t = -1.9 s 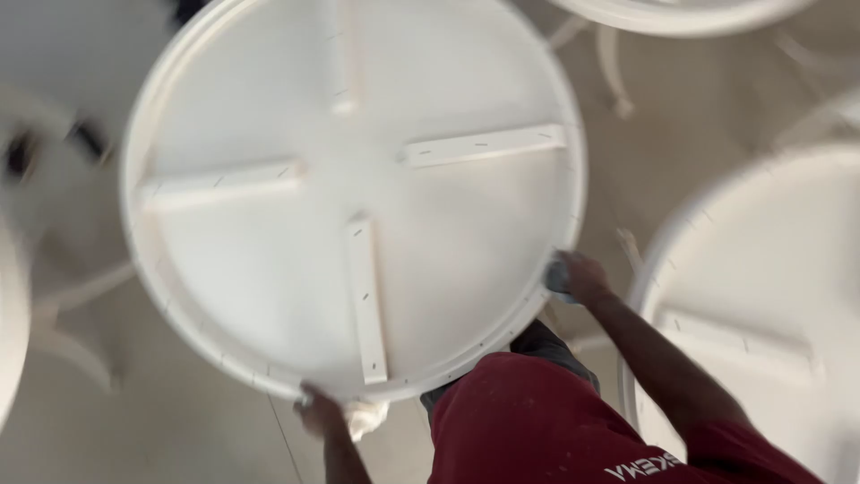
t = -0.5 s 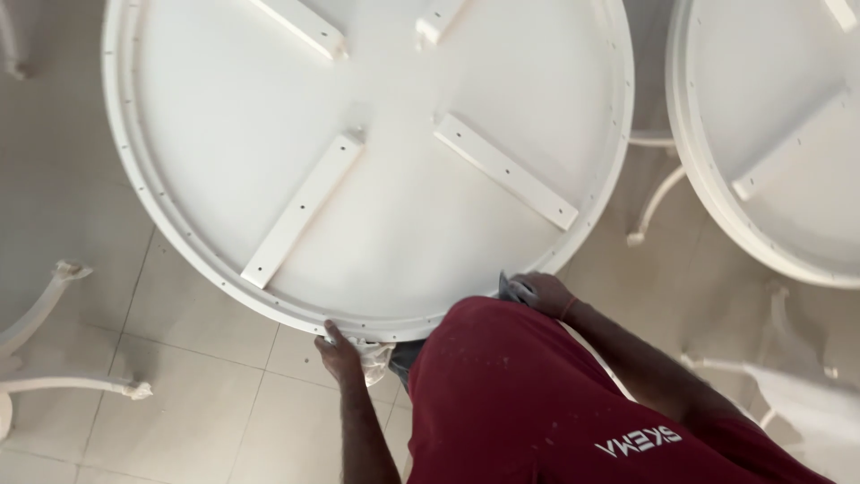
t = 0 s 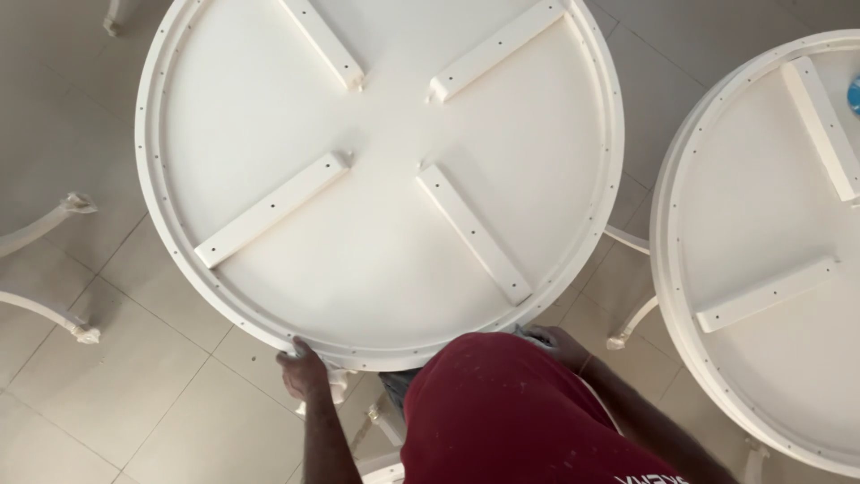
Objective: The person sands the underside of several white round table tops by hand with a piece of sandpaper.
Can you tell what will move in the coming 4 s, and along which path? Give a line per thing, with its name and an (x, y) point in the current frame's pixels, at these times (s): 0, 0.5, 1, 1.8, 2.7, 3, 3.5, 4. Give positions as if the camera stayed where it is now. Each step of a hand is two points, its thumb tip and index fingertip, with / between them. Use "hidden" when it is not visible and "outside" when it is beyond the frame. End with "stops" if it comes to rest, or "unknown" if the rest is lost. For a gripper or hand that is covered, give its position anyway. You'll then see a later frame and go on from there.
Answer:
gray sandpaper piece: (532, 336) (596, 204) (537, 260) (557, 259) (578, 215) (559, 242) (594, 188) (573, 230)
white cloth rag: (336, 387) (411, 385) (412, 391) (467, 345) (469, 339) (467, 335) (472, 336) (447, 350)
left hand: (298, 335)/(287, 351) (368, 348)/(343, 366) (373, 350)/(342, 366) (522, 298)/(504, 292) (525, 296)/(505, 296) (518, 300)/(509, 299) (521, 301)/(512, 299) (475, 311)/(432, 313)
right hand: (525, 337)/(520, 331) (605, 202)/(601, 192) (538, 274)/(540, 257) (571, 267)/(572, 266) (596, 222)/(585, 224) (578, 245)/(568, 249) (613, 204)/(600, 197) (590, 248)/(577, 239)

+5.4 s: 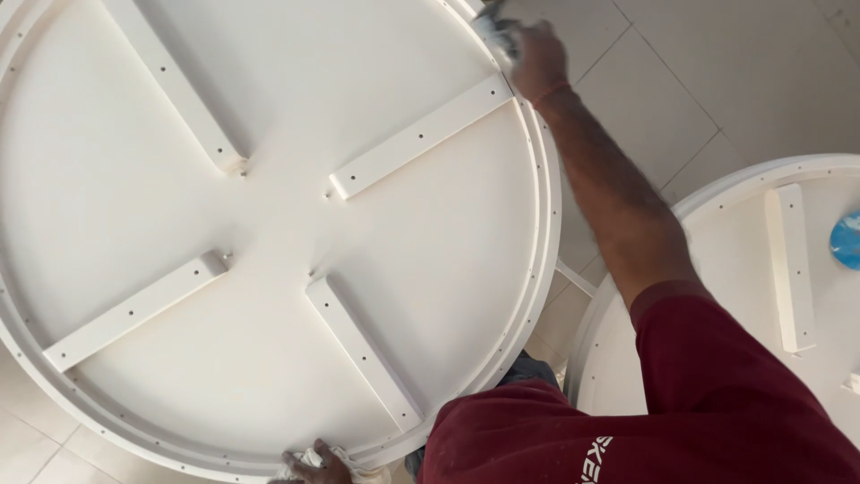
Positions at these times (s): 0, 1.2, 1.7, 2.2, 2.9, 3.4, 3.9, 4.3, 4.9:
gray sandpaper piece: (494, 30) (597, 197) (527, 71) (557, 181) (482, 404) (427, 352) (430, 367) stops
white cloth rag: (343, 467) hidden hidden (306, 458) (326, 463) (332, 475) outside (412, 430) (421, 439)
right hand: (515, 52)/(511, 26) (589, 205)/(603, 195) (521, 73)/(521, 49) (556, 190)/(560, 169) (487, 404)/(485, 386) (420, 370)/(432, 335) (430, 402)/(383, 407) (382, 435)/(398, 390) (446, 404)/(455, 364)

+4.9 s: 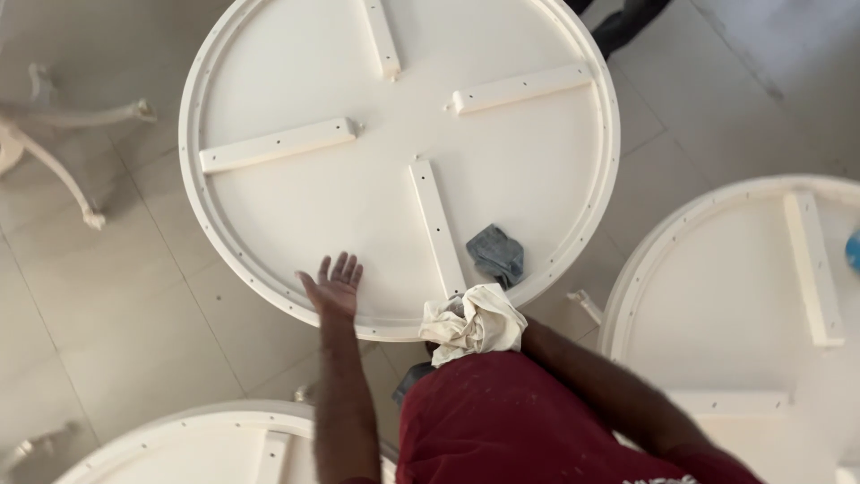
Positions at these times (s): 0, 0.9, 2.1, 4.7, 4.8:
white cloth rag: (472, 323) (481, 318) (441, 176) (432, 159) (432, 162)
left hand: (298, 277)/(329, 261) (331, 289)/(367, 275) (362, 256)/(375, 258) unknown
right hand: (510, 275)/(516, 265) (526, 300)/(530, 287) (440, 162)/(444, 157) (414, 178)/(416, 145) (416, 180)/(417, 146)

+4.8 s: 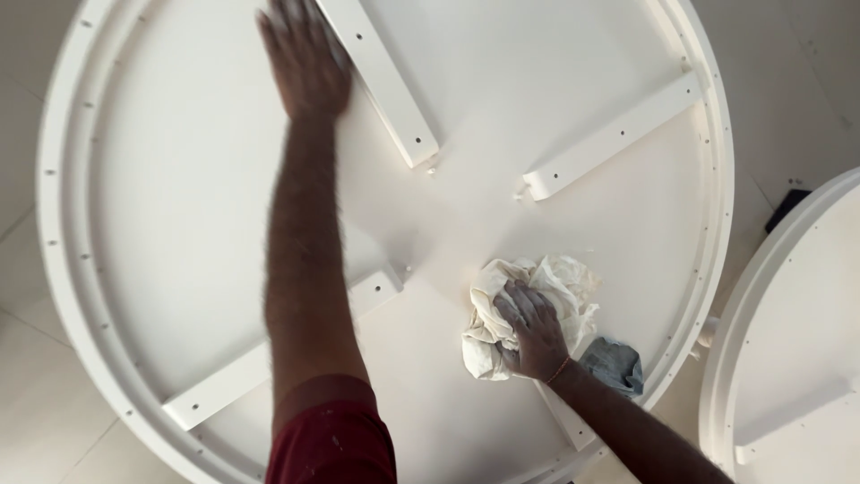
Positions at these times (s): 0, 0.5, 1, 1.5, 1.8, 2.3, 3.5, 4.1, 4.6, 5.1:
gray sandpaper piece: (613, 366) (613, 366) (613, 366) (613, 366) (613, 366) (613, 366) (613, 270) (435, 301) (434, 301) (477, 169)
white cloth rag: (527, 315) (535, 319) (531, 329) (533, 330) (534, 329) (530, 334) stops
left hand: (342, 40)/(308, 1) (442, 249)/(437, 229) (424, 175)/(398, 134) (425, 154)/(399, 100) (388, 167)/(396, 117) (403, 294)/(397, 276) (399, 292)/(403, 275) (435, 327)/(412, 278) (412, 304)/(403, 291) (415, 301)/(395, 277)
right hand: (501, 335)/(499, 297) (504, 351)/(511, 312) (508, 364)/(516, 324) (512, 358)/(518, 319) (513, 358)/(516, 321) (504, 372)/(516, 327) (601, 287)/(593, 275) (422, 306)/(420, 307) (422, 313)/(418, 291) (472, 168)/(471, 163)

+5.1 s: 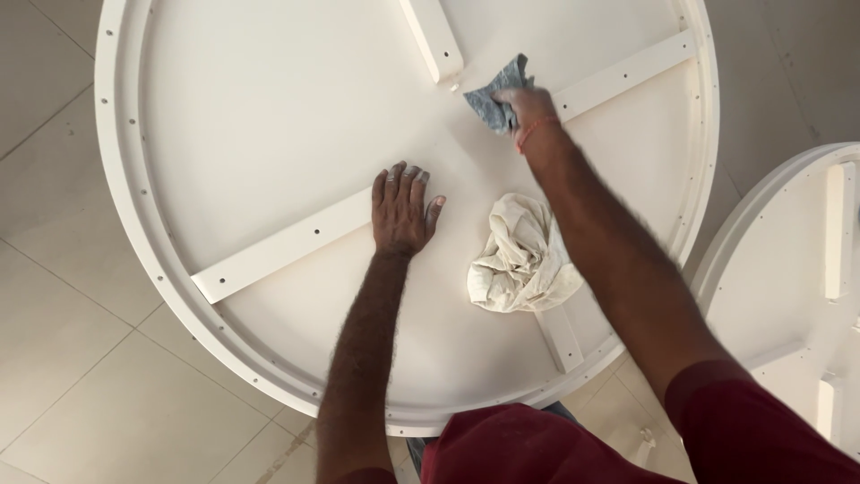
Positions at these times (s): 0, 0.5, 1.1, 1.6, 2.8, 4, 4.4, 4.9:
gray sandpaper piece: (499, 95) (491, 45) (421, 94) (457, 81) (485, 61) (682, 267) (667, 351) (723, 382)
left hand: (441, 197)/(423, 175) (442, 199)/(423, 176) (443, 201)/(423, 178) (439, 200)/(422, 180) (441, 202)/(425, 182) (459, 195)/(433, 169) (580, 156)/(562, 110) (591, 188)/(577, 134)
right hand: (495, 90)/(494, 88) (478, 55)/(486, 38) (443, 77)/(440, 71) (477, 68)/(479, 62) (502, 56)/(505, 52) (667, 262)/(685, 253) (652, 344)/(659, 339) (716, 372)/(717, 369)

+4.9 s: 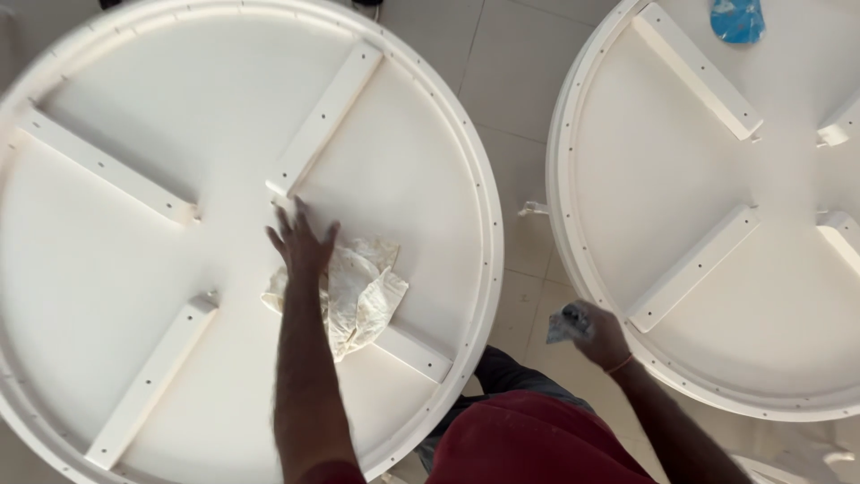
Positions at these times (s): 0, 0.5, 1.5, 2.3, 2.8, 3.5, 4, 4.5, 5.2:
gray sandpaper piece: (568, 324) (642, 281) (668, 370) (681, 311) (647, 280) (554, 193) (550, 193) (542, 193) (533, 194)
white cloth rag: (343, 293) (384, 327) (365, 327) (422, 280) stops
blue plastic scraper: (736, 19) (736, 19) (736, 19) (736, 19) (736, 19) (736, 19) (738, 8) (465, 128) (453, 228)
left hand: (339, 225)/(293, 196) (408, 312)/(382, 289) (367, 335)/(341, 335) (589, 308)/(556, 277) (663, 307)/(659, 252) (568, 198)/(547, 177) (565, 198)/(544, 180) (559, 201)/(542, 188) (539, 197)/(536, 188)
right hand: (567, 314)/(571, 309) (642, 267)/(643, 268) (669, 364)/(677, 358) (693, 304)/(684, 304) (650, 280)/(624, 277) (729, 57)/(738, 52) (811, 7)/(746, 21) (561, 116)/(515, 139) (652, 191)/(652, 186)

